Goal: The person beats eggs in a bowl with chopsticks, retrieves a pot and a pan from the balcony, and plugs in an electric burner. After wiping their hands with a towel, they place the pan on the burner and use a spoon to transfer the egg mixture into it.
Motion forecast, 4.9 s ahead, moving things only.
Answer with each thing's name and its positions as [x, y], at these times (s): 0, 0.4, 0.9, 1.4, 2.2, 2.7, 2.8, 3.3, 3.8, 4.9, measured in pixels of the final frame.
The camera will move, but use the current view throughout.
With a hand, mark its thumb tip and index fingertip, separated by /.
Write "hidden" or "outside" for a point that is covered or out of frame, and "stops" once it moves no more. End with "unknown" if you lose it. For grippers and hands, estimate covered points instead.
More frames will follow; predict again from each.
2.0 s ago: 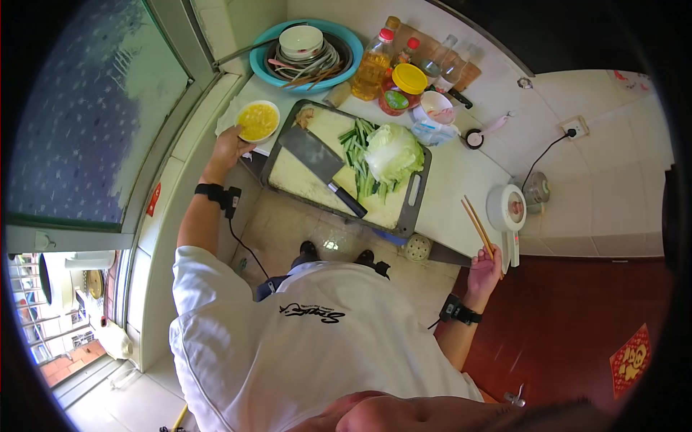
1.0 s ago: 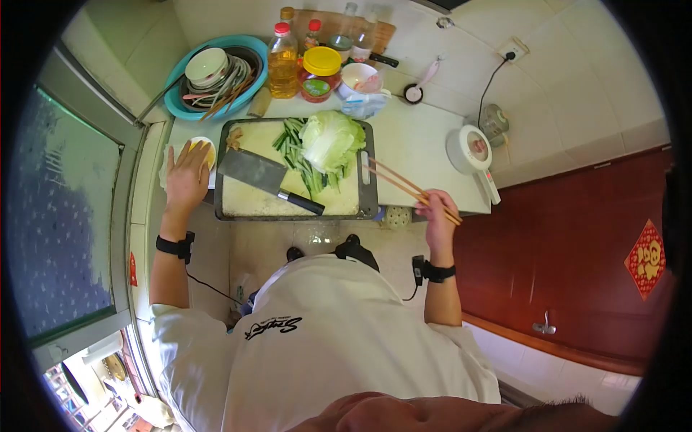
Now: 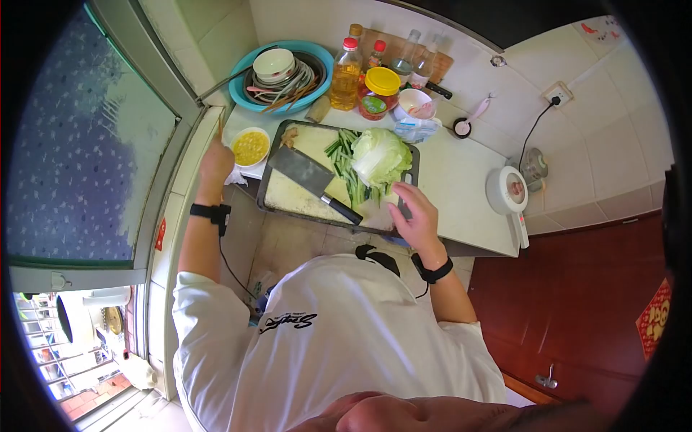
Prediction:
pair of wooden chopsticks: [220, 135] [252, 156] [248, 153] [250, 150] [253, 150] hidden hidden hidden hidden [246, 146]
left hand: [222, 146]/[217, 136] [244, 140]/[234, 129] [249, 135]/[241, 138] [249, 126]/[238, 136] [246, 129]/[242, 126] [311, 294]/[308, 279] [336, 305]/[332, 292] [348, 372]/[345, 359] [355, 389]/[350, 378] [328, 305]/[307, 309]
right hand: [392, 205]/[396, 188] [449, 224]/[456, 213] [463, 235]/[469, 227] [461, 245]/[466, 238] [465, 252]/[469, 245] [459, 271]/[458, 266] [459, 281]/[458, 276] [445, 300]/[445, 298] [448, 289]/[451, 291] [458, 289]/[459, 292]

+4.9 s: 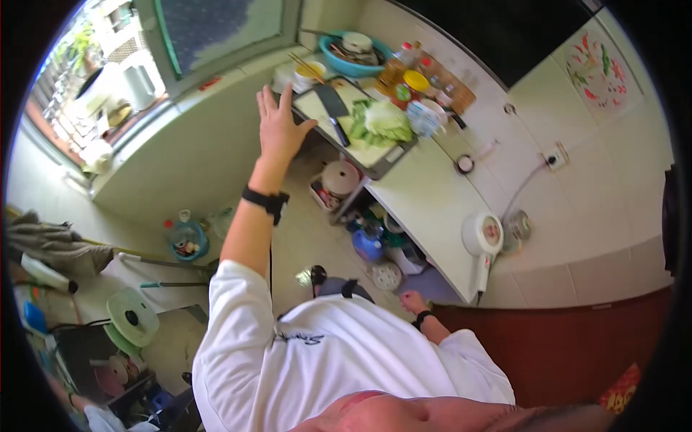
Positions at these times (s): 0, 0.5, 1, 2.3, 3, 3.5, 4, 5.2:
left hand: [300, 113]/[291, 92] [268, 270]/[262, 263] [289, 348]/[285, 345] [261, 337]/[260, 337] [236, 287]/[235, 287] [182, 198]/[181, 197] [91, 120]/[93, 123] [83, 114]/[85, 116]
right hand: [399, 294]/[398, 298] [389, 307]/[389, 311] [377, 309]/[380, 307] [395, 313]/[395, 314] [388, 333]/[388, 335] [322, 213]/[323, 216] [292, 187]/[295, 191] [271, 160]/[275, 162]

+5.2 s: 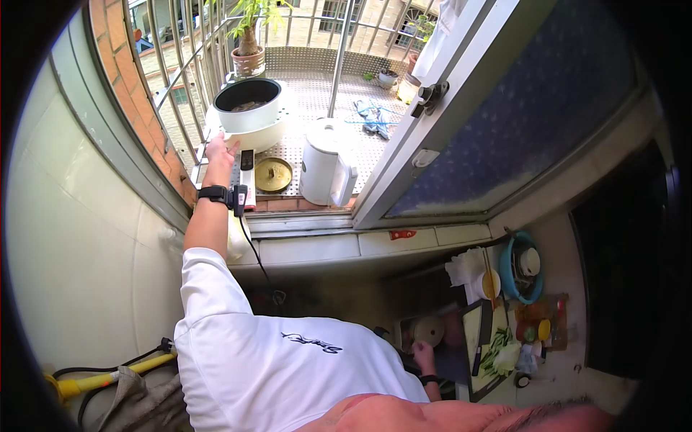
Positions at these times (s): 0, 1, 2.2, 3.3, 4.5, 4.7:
black-lined inner pot with food: [248, 104] [214, 242] [207, 322] [224, 139] [276, 125] [276, 125]
white perforated steamer tray: [255, 133] [264, 258] [263, 342] [245, 175] [259, 143] [259, 143]
electric frying pan with white handle: [254, 149] [253, 119] [274, 122] [474, 317] [482, 313] [490, 340]
wooden spatula: hidden [257, 109] [276, 136] [465, 319] [474, 313] [486, 341]
left hand: [221, 132]/[222, 133] [221, 354]/[217, 336] [226, 404]/[222, 389] [209, 188]/[210, 183] [263, 157]/[265, 149] [421, 354]/[423, 350]
right hand: [412, 344]/[412, 345] [256, 187]/[256, 184] [352, 299]/[347, 283] [448, 420]/[451, 408] [432, 415]/[435, 403] [438, 431]/[444, 420]

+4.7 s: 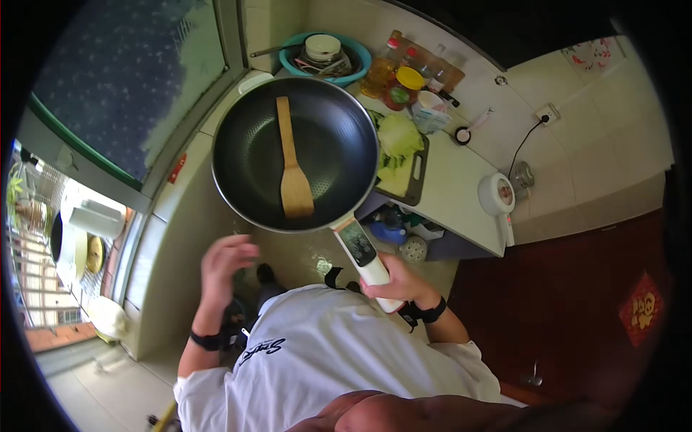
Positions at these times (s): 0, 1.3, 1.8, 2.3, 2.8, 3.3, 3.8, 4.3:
electric frying pan with white handle: [295, 153] [337, 299] [339, 306] [354, 297] [448, 246] [467, 188] [465, 174] [464, 165]
wooden spatula: [291, 160] [334, 301] [336, 308] [355, 301] [447, 250] [467, 193] [466, 178] [464, 170]
left hand: [227, 251]/[238, 240] [371, 358]/[356, 348] [371, 363]/[356, 354] [377, 356]/[366, 347] [441, 309]/[438, 301] [475, 233]/[472, 229] [480, 215]/[471, 213] [434, 237]/[428, 240]
right hand: [366, 293]/[362, 273] [383, 280]/[374, 278] [389, 300]/[376, 292] [440, 277]/[441, 271] [494, 288]/[497, 281] [521, 248]/[519, 252] [541, 198]/[540, 203] [542, 126]/[543, 131]

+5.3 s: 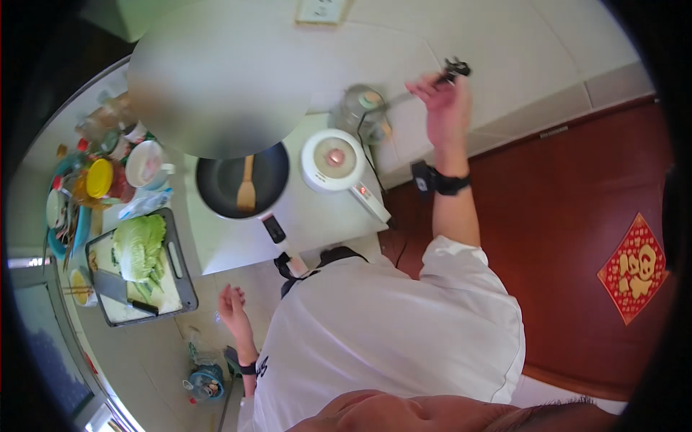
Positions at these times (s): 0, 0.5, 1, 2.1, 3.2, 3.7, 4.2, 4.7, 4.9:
wooden spatula: [248, 184] [248, 184] [248, 184] [248, 184] [253, 177] [256, 184] [259, 187] [251, 191] [246, 197]
black power cord with plug: [373, 110] [405, 219] [366, 242] [387, 261] [312, 279] [313, 278] [315, 277] [347, 291] [384, 312]
left hand: [234, 292]/[231, 285] [372, 209]/[364, 208] [374, 197]/[372, 199] [374, 196]/[371, 200] [299, 234]/[295, 233] [303, 240]/[302, 239] [308, 245]/[305, 246] [294, 255]/[292, 254] [273, 270]/[271, 270]
right hand: [460, 73]/[439, 73] [436, 237]/[440, 235] [388, 228]/[384, 232] [401, 257]/[397, 258] [320, 288]/[318, 289] [324, 293]/[327, 289] [324, 293]/[325, 290] [372, 282]/[371, 275] [443, 251]/[426, 245]

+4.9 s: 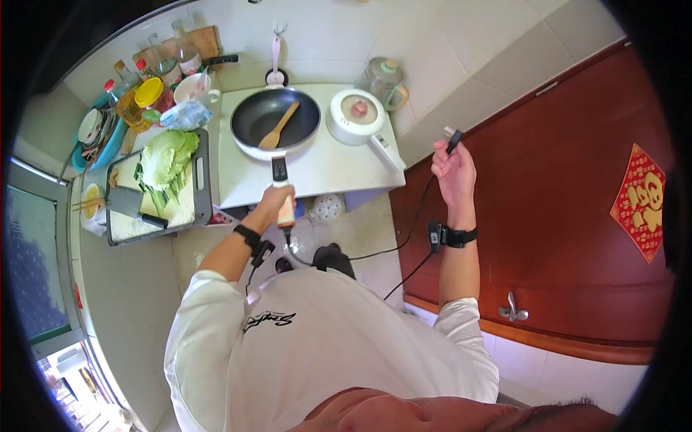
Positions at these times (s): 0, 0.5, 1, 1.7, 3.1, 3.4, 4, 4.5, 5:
electric frying pan with white handle: [276, 121] [273, 125] [272, 131] stops
wooden spatula: [279, 127] [278, 127] [278, 124] [279, 127] [288, 130] [277, 135] [304, 127] [313, 150] [303, 151]
black power cord with plug: [402, 245] [343, 131] [323, 116] [329, 108] stops
left hand: [294, 192]/[292, 193] [270, 204]/[268, 204] [277, 207]/[276, 207] [282, 211]/[280, 211] [283, 148]/[274, 146] [286, 125]/[273, 129] [310, 129]/[315, 119] [285, 213]/[282, 195] [211, 278]/[209, 274]
right hand: [455, 144]/[439, 140] [394, 17]/[380, 26] outside/[350, 5] [357, 0]/[361, 11] [347, 212]/[348, 199] [364, 190]/[365, 177] [372, 155]/[369, 149] [333, 158]/[327, 149] [304, 152]/[303, 150]

